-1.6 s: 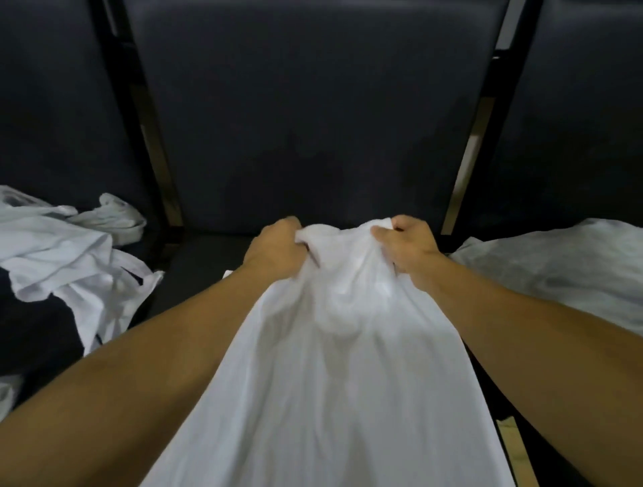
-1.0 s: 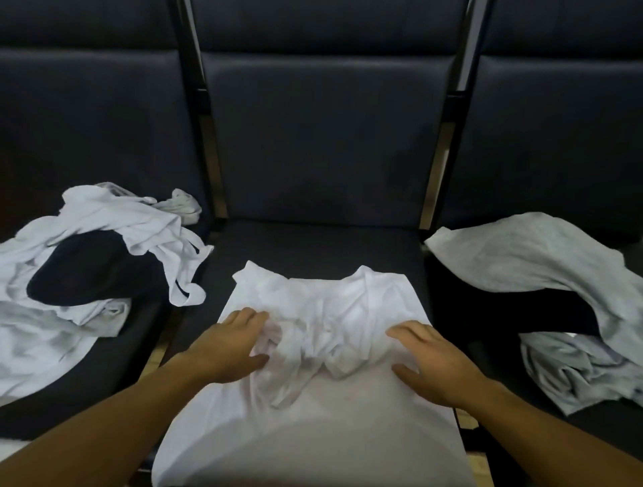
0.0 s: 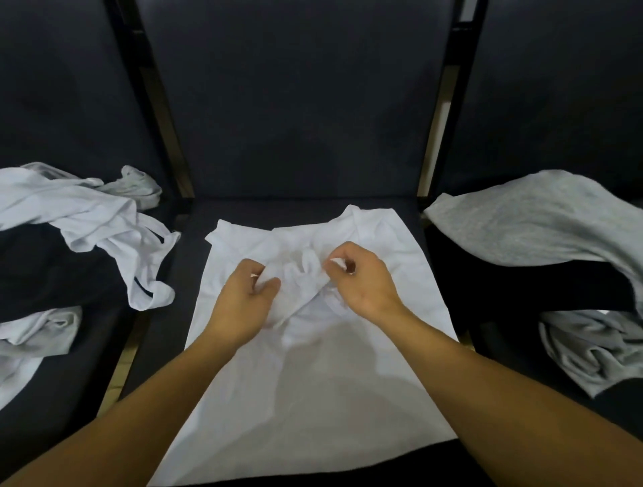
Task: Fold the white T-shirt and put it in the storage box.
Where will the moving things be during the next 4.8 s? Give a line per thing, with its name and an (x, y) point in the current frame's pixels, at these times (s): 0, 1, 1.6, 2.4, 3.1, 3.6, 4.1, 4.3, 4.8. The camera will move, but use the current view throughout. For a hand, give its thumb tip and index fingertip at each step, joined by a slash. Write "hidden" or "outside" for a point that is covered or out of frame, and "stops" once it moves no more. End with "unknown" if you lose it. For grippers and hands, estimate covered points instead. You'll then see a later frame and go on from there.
white sleeveless T-shirt: (316, 346) (317, 339) (323, 344) (378, 329) (327, 340) (322, 347) (318, 337) (320, 336) (318, 311)
left hand: (276, 274)/(269, 271) (255, 369)/(267, 391) (239, 390)/(219, 414) (392, 310)/(396, 296) (305, 465)/(310, 382) (203, 389)/(213, 401) (209, 388)/(211, 391) (182, 374)/(195, 386) (218, 302)/(208, 282)
right hand: (328, 259)/(329, 265) (340, 354)/(363, 355) (388, 371)/(406, 381) (381, 392)/(365, 344) (388, 328)/(384, 332) (393, 304)/(404, 307) (398, 287)/(400, 300) (406, 291)/(407, 298) (407, 268)/(407, 271)

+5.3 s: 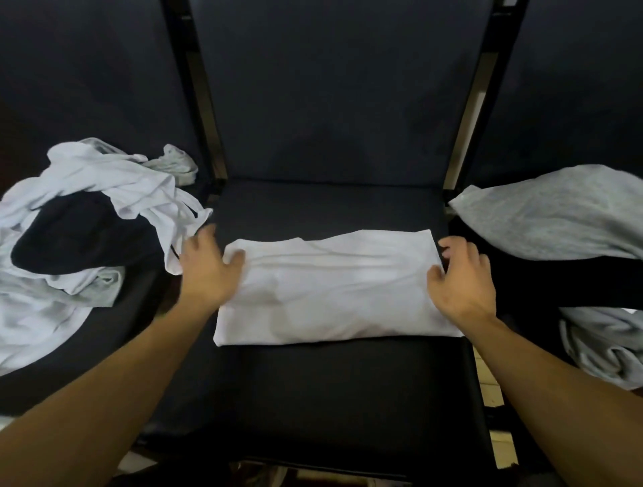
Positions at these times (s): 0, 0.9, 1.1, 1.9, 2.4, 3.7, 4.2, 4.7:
white sleeveless T-shirt: (335, 289) (337, 291) (336, 292) (265, 284) (268, 285) (265, 286) outside outside
left hand: (240, 246)/(218, 229) (343, 357)/(317, 274) (358, 362)/(319, 287) (357, 347)/(313, 312) (353, 345)/(319, 323) (219, 271)/(235, 252) outside outside
right hand: (436, 266)/(441, 246) (408, 276)/(433, 242) (415, 297)/(439, 263) (266, 226)/(252, 205) (289, 288)/(277, 266) (301, 276)/(284, 244) (135, 362)/(107, 231) outside

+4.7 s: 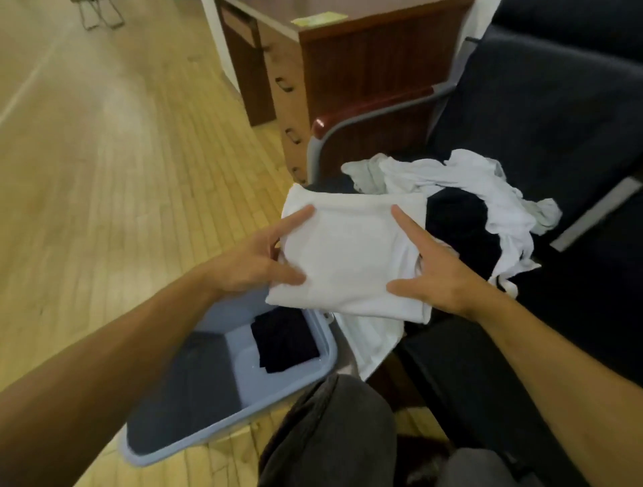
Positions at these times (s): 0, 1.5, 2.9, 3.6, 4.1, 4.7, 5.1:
white sleeveless T-shirt: (352, 253) (199, 335) hidden hidden hidden hidden hidden
white sleeveless T-shirt: (480, 186) hidden (458, 187) outside outside outside outside
left hand: (306, 282)/(314, 212) (197, 307)/(200, 304) (492, 220)/(501, 190) outside outside unknown
right hand: (386, 287)/(392, 208) (216, 301)/(217, 307) (513, 205)/(510, 207) unknown

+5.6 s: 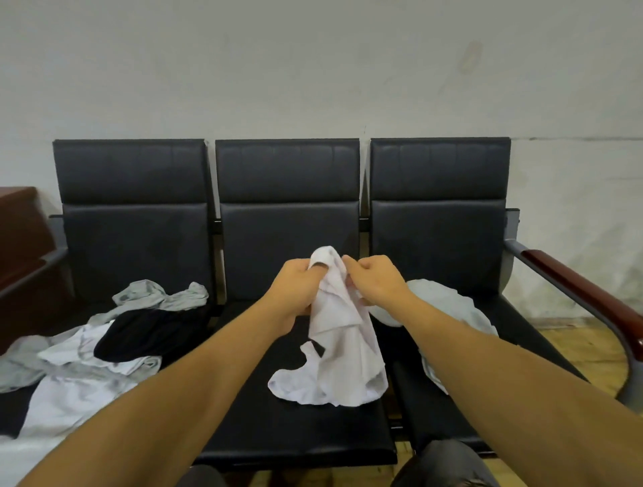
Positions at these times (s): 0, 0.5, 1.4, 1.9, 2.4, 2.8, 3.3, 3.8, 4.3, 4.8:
white sleeveless T-shirt: (340, 341) (322, 358) (298, 355) (300, 352) (310, 342) (282, 330) (292, 269) (291, 321) (295, 374) (301, 370)
left hand: (325, 261)/(334, 271) (312, 270)/(320, 283) (276, 260)/(282, 267) (275, 261)/(281, 264) (277, 275)/(267, 279) (233, 271)/(242, 265) (223, 195)/(233, 191) (219, 346)/(217, 348) (268, 398)/(260, 374) (273, 312)/(264, 314)
right hand: (346, 256)/(349, 284) (309, 300)/(316, 281) (282, 308)/(289, 286) (306, 289)/(302, 296) (324, 305)/(337, 298) (333, 283)/(326, 289) (356, 195)/(353, 191) (375, 343)/(371, 344) (333, 398)/(332, 376) (330, 319)/(331, 315)

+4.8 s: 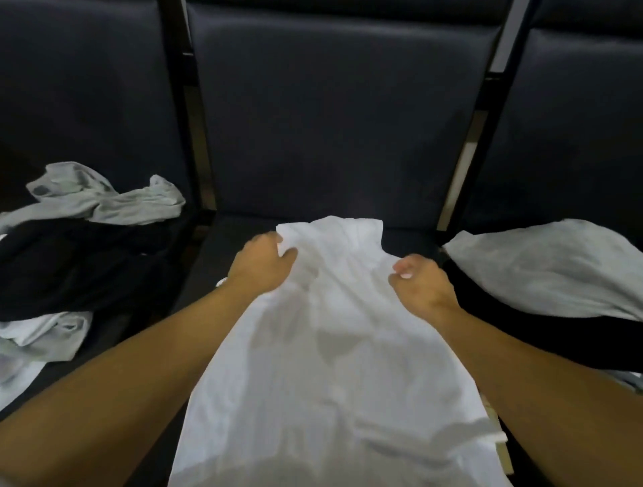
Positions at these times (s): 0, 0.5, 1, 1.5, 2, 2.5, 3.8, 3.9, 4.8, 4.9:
white sleeveless T-shirt: (337, 356) (331, 346) (338, 424) (327, 374) (335, 376) (333, 369) (330, 371) (328, 371) (389, 347) (379, 348)
left hand: (294, 249)/(277, 247) (294, 225)/(291, 224) (293, 431)/(296, 357) (308, 368)/(316, 332) (260, 414)/(275, 423) (283, 410)/(269, 372) (219, 388)/(170, 367) (217, 407)/(185, 394) (365, 356)/(359, 336) (334, 380)/(331, 344)
right hand: (395, 275)/(395, 265) (356, 240)/(362, 239) (418, 426)/(401, 370) (379, 338)/(372, 320) (459, 383)/(434, 383) (399, 371)/(416, 389) (403, 404)/(409, 401) (388, 425)/(379, 404) (400, 410)/(424, 426) (389, 409)/(414, 417)

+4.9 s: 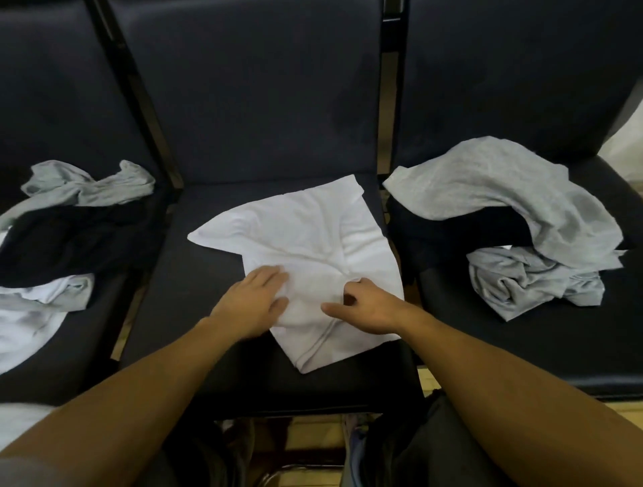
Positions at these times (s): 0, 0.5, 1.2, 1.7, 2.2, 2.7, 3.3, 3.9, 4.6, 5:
white sleeveless T-shirt: (316, 266) (276, 298) (287, 277) (285, 307) (281, 289) (281, 282) (277, 282) (276, 286) (212, 294) (238, 280)
left hand: (285, 296)/(284, 273) (243, 366)/(217, 322) (198, 242)/(194, 224) (201, 323)/(206, 320) (179, 266)/(187, 267) (181, 276)/(162, 250) (281, 309)/(265, 264) (296, 340)/(264, 290) (296, 341)/(270, 348) (288, 346)/(285, 319)
right hand: (321, 305)/(345, 311) (334, 296)/(325, 283) (356, 253)/(360, 245) (353, 251)/(360, 251) (353, 226)/(360, 236) (361, 226)/(369, 218) (342, 259)/(347, 231) (351, 259)/(345, 250) (255, 292)/(228, 291) (254, 298)/(262, 291)

